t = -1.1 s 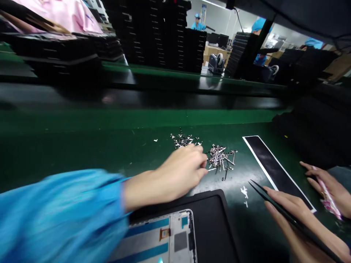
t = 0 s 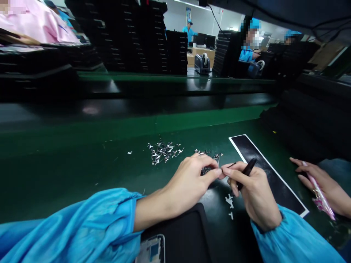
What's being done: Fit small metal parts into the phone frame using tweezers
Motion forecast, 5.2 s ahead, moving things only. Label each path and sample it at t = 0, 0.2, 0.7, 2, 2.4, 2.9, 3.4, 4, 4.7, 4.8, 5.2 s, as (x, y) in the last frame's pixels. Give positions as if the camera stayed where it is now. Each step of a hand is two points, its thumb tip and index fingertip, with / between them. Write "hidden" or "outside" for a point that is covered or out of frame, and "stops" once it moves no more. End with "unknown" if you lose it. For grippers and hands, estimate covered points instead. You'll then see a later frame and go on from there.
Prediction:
black tweezers: (247, 172) (246, 168) (247, 165) (255, 178) (254, 179) (253, 188) (233, 228) (259, 180) (252, 191) (251, 191) (242, 201)
small black strip part with metal tip: (224, 167) (224, 168) (224, 166) (225, 175) (226, 179) (223, 180) (225, 181) (229, 186) (222, 184) stops
left hand: (221, 168)/(222, 175) (219, 171)/(224, 176) (214, 165)/(218, 173) (223, 173)/(222, 186) (222, 176)/(226, 185) (220, 179)/(221, 190) (220, 181)/(223, 192) (216, 183)/(225, 195) (219, 183)/(220, 198) (219, 184)/(221, 198) (218, 184)/(216, 201)
right hand: (224, 166)/(224, 177) (226, 163)/(226, 170) (228, 158)/(232, 168) (225, 176)/(225, 176) (225, 179)/(224, 184) (226, 182)/(225, 188) (233, 195)/(221, 182) (227, 185)/(228, 192) (226, 186)/(222, 189) (225, 187)/(221, 193) (236, 181)/(230, 181)

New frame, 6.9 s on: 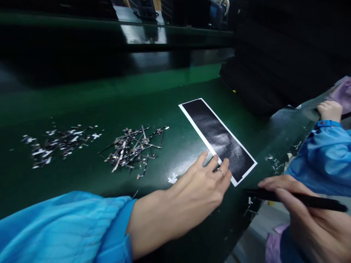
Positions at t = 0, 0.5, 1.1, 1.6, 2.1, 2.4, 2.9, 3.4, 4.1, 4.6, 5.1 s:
black tweezers: hidden (294, 185) (282, 179) (279, 175) (277, 207) (269, 207) (270, 209) (270, 209) (271, 211) (270, 209) (274, 209)
left hand: (213, 190)/(230, 171) (214, 197)/(231, 180) (224, 201)/(237, 184) (225, 195)/(237, 183) unknown

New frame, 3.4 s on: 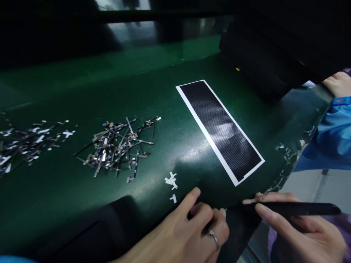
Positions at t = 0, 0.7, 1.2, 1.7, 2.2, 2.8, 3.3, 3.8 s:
black tweezers: (288, 209) (288, 210) (287, 209) (293, 209) (307, 216) (227, 232) hidden hidden
left hand: (220, 244)/(226, 230) (224, 238)/(225, 226) (225, 233)/(227, 221) (220, 243)/(227, 225) (215, 230)/(225, 219) (196, 237)/(213, 214) unknown
right hand: (254, 204)/(258, 201) (255, 206)/(259, 204) (254, 204)/(258, 204) (256, 205)/(259, 204) (273, 206)/(275, 205) (228, 223)/(226, 245) unknown

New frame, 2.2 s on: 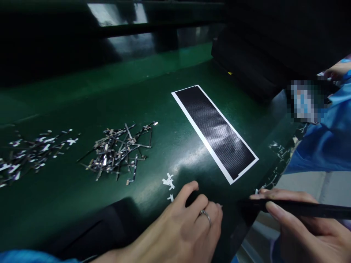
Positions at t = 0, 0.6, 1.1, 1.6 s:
black tweezers: (296, 209) (222, 229) hidden hidden
left hand: (210, 226)/(220, 217) (192, 234)/(208, 212) unknown
right hand: (265, 201)/(267, 200) (223, 220)/(221, 241) unknown

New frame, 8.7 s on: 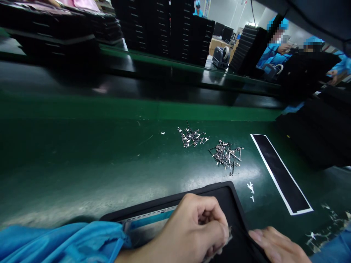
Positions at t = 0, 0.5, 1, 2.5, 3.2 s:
black tweezers: hidden hidden (257, 236) (253, 223) (228, 203)
small black strip part with metal tip: (229, 234) (231, 242) hidden (199, 218) (198, 208)
left hand: (225, 234)/(220, 242) (224, 245)/(221, 260) (216, 248)/outside (207, 226)/(206, 231) (195, 206)/(197, 219)

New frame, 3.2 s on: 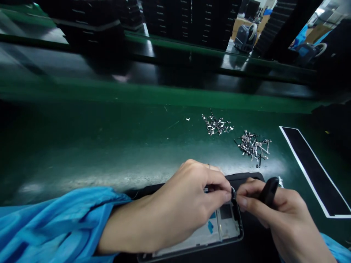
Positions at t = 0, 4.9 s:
left hand: (230, 191)/(232, 203) (214, 188)/(212, 203)

